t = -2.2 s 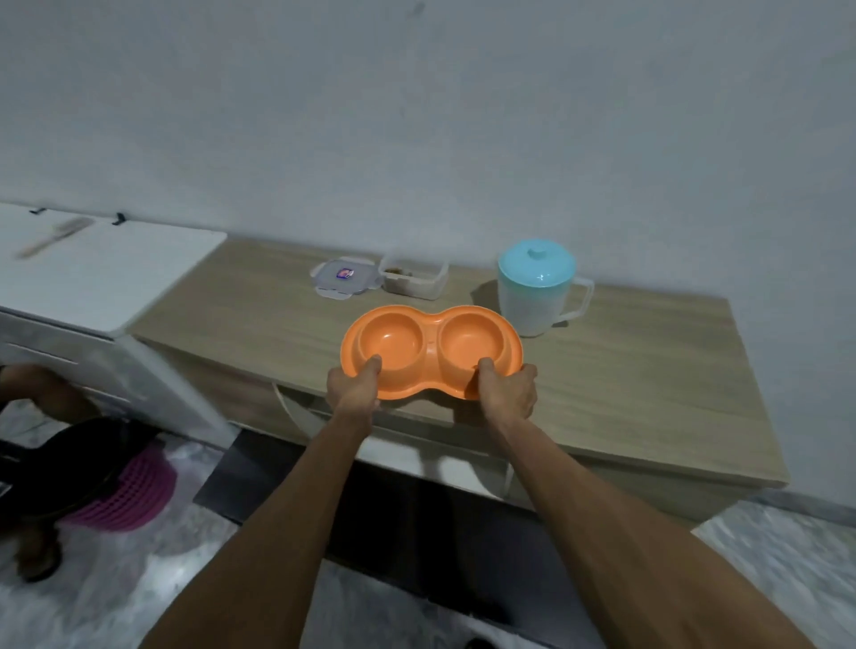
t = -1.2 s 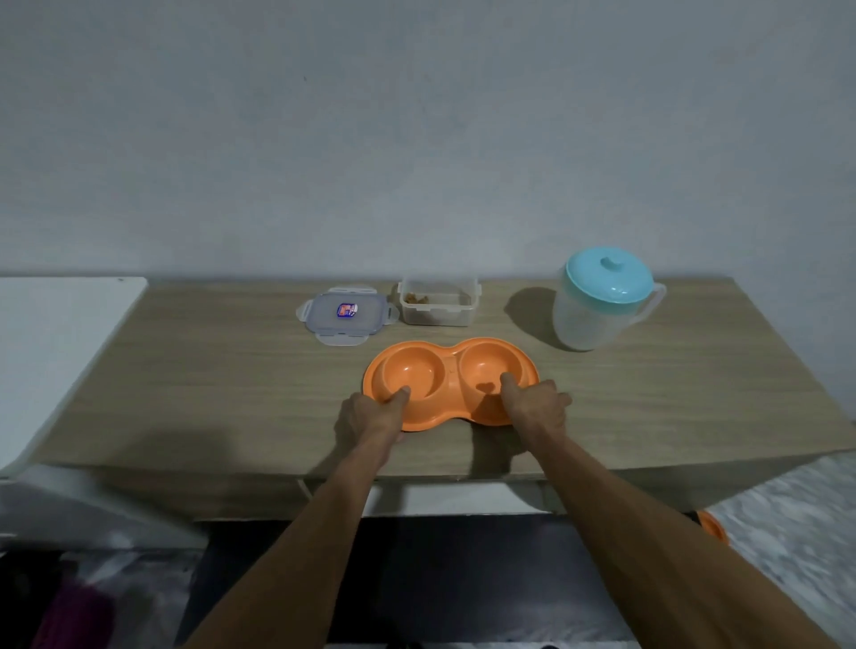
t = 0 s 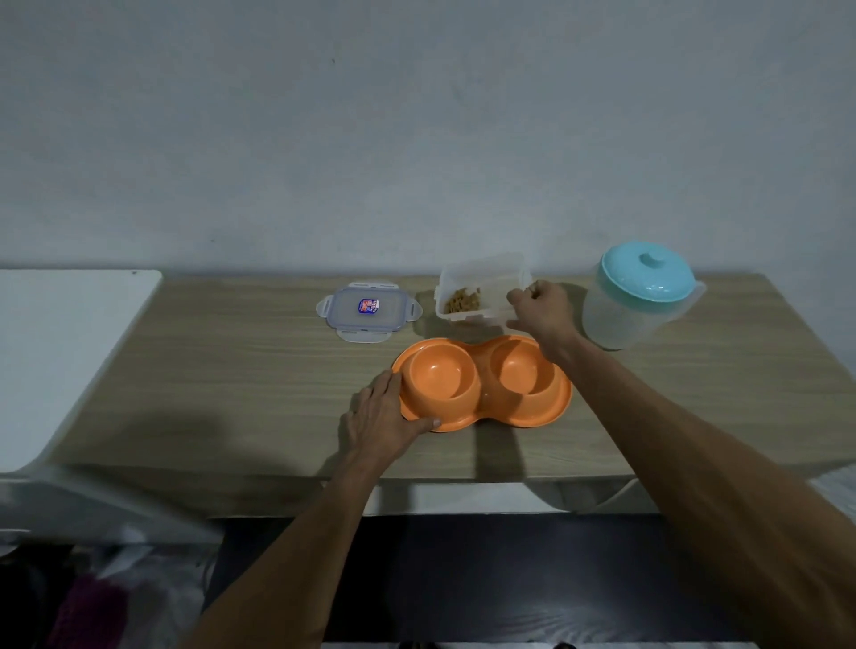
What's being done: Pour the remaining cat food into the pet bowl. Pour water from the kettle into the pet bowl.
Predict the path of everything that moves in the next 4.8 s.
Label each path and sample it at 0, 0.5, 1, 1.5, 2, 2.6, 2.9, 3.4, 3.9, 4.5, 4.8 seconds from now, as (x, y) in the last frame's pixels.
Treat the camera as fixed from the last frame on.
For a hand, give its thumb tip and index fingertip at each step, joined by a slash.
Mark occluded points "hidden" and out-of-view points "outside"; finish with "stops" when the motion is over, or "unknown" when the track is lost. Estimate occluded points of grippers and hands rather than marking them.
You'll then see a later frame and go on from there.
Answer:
clear plastic food container: (481, 289) (470, 318) (456, 337) (449, 351) (466, 279) (466, 300) stops
water pitcher with blue lid: (637, 296) (637, 296) (637, 296) (637, 296) (637, 296) (637, 296) (637, 296) (637, 296) (635, 295) (619, 307) (604, 325)
left hand: (443, 422)/(401, 372) (442, 423)/(403, 374) (441, 424)/(404, 373) (441, 424)/(403, 372) (441, 423)/(404, 378) (441, 423)/(402, 376) (443, 423)/(404, 376) (540, 401)/(488, 343) (537, 399)/(487, 351) (529, 403)/(488, 354) (522, 403)/(488, 354)
right hand: (512, 296)/(522, 304) (494, 336)/(514, 338) (478, 373)/(497, 366) (473, 384)/(484, 369) (497, 283)/(511, 272) (504, 298)/(505, 303) (517, 288)/(511, 300) (678, 232)/(664, 234) (700, 275)/(672, 288) (659, 259)/(669, 288) (623, 265)/(637, 297)

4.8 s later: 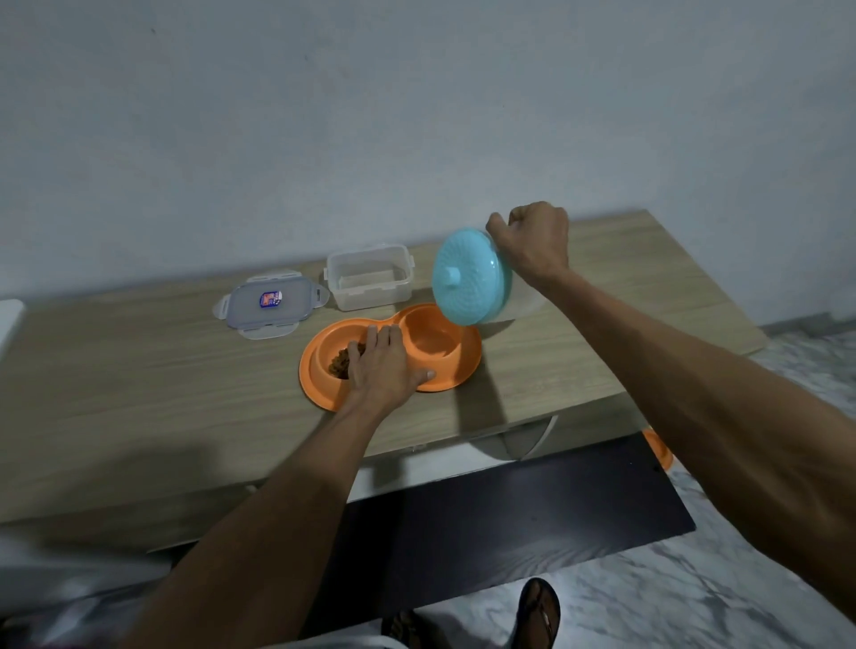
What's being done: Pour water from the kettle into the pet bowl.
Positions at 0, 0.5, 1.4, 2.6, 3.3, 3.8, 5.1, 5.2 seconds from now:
water pitcher with blue lid: (490, 277) (470, 290) (466, 285) (459, 284) (478, 289) (485, 255) stops
left hand: (433, 368)/(396, 326) (426, 370)/(395, 321) (421, 370)/(395, 327) (416, 371)/(395, 325) (423, 371)/(396, 325) (423, 369)/(395, 321) (371, 341)/(317, 321) (339, 348)/(285, 351)
right hand: (500, 216)/(516, 245) (464, 219)/(484, 252) (447, 217)/(471, 246) (434, 219)/(458, 242) (479, 225)/(494, 254) (524, 223)/(536, 230) (494, 294)/(504, 316) (469, 307)/(492, 322)

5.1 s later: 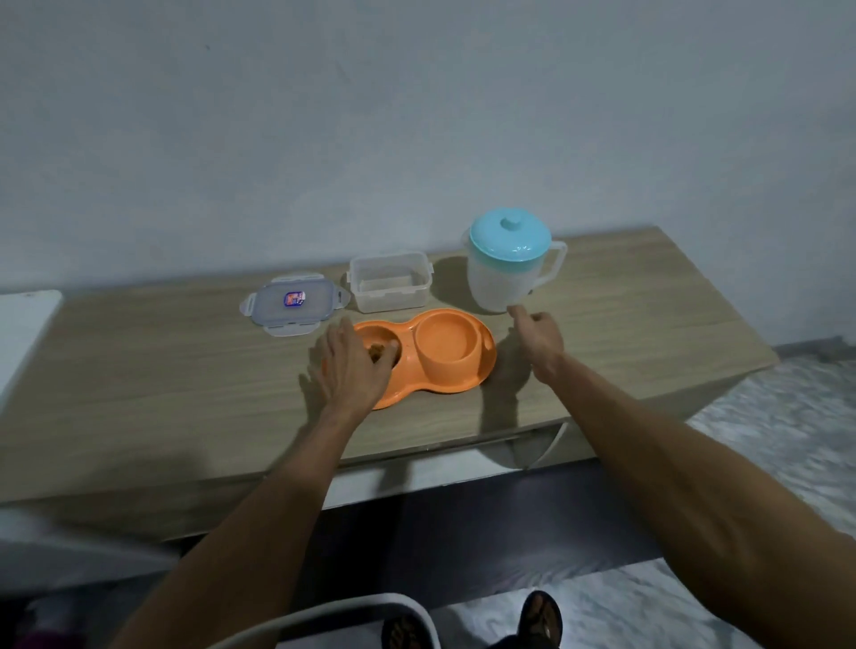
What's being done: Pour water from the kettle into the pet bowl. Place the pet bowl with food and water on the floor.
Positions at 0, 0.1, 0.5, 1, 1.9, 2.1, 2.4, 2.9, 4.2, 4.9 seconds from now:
orange double pet bowl: (411, 357) (411, 357) (413, 358) (469, 376) outside outside outside outside (693, 464) (686, 469)
left hand: (392, 341)/(341, 320) (361, 346)/(309, 347) (355, 357)/(331, 377) (415, 373)/(394, 388) outside outside outside outside (702, 464)/(701, 468) (739, 431)/(726, 444)
right hand: (511, 301)/(520, 323) (486, 312)/(507, 329) (470, 341)/(500, 341) (543, 365)/(576, 362) outside outside outside outside (758, 462)/(767, 458) (801, 432)/(801, 433)

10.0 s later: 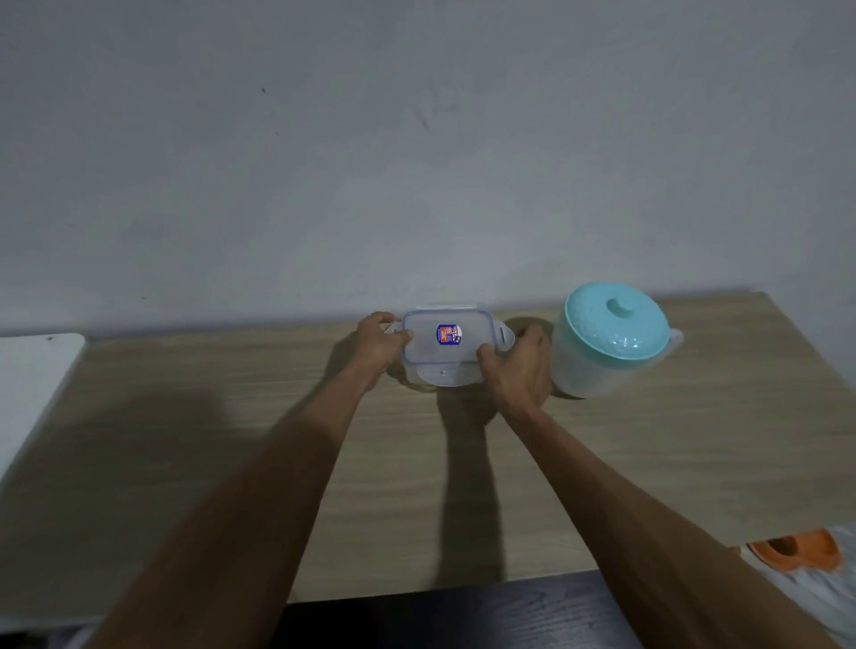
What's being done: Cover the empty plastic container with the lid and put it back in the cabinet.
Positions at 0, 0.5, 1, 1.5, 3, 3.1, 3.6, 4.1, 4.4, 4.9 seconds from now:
clear plastic food container: (448, 367) (448, 367) (448, 367) (448, 367) (445, 370) (443, 378) (428, 507) outside outside (394, 594)
clip-on container lid with sticker: (448, 336) (443, 338) (444, 339) (447, 339) (447, 343) (445, 351) (432, 475) outside outside (392, 570)
left hand: (412, 333)/(393, 320) (412, 339)/(387, 328) (412, 340)/(391, 335) (414, 339)/(392, 335) (409, 342)/(402, 363) (407, 352)/(399, 375) (372, 478)/(366, 523) outside outside (361, 594)/(359, 579)
right hand: (486, 346)/(518, 340) (443, 389)/(437, 303) (447, 384)/(437, 307) (440, 357)/(481, 320) (446, 351)/(485, 354) (447, 360)/(483, 363) (442, 489)/(477, 478) outside outside (399, 586)/(431, 562)

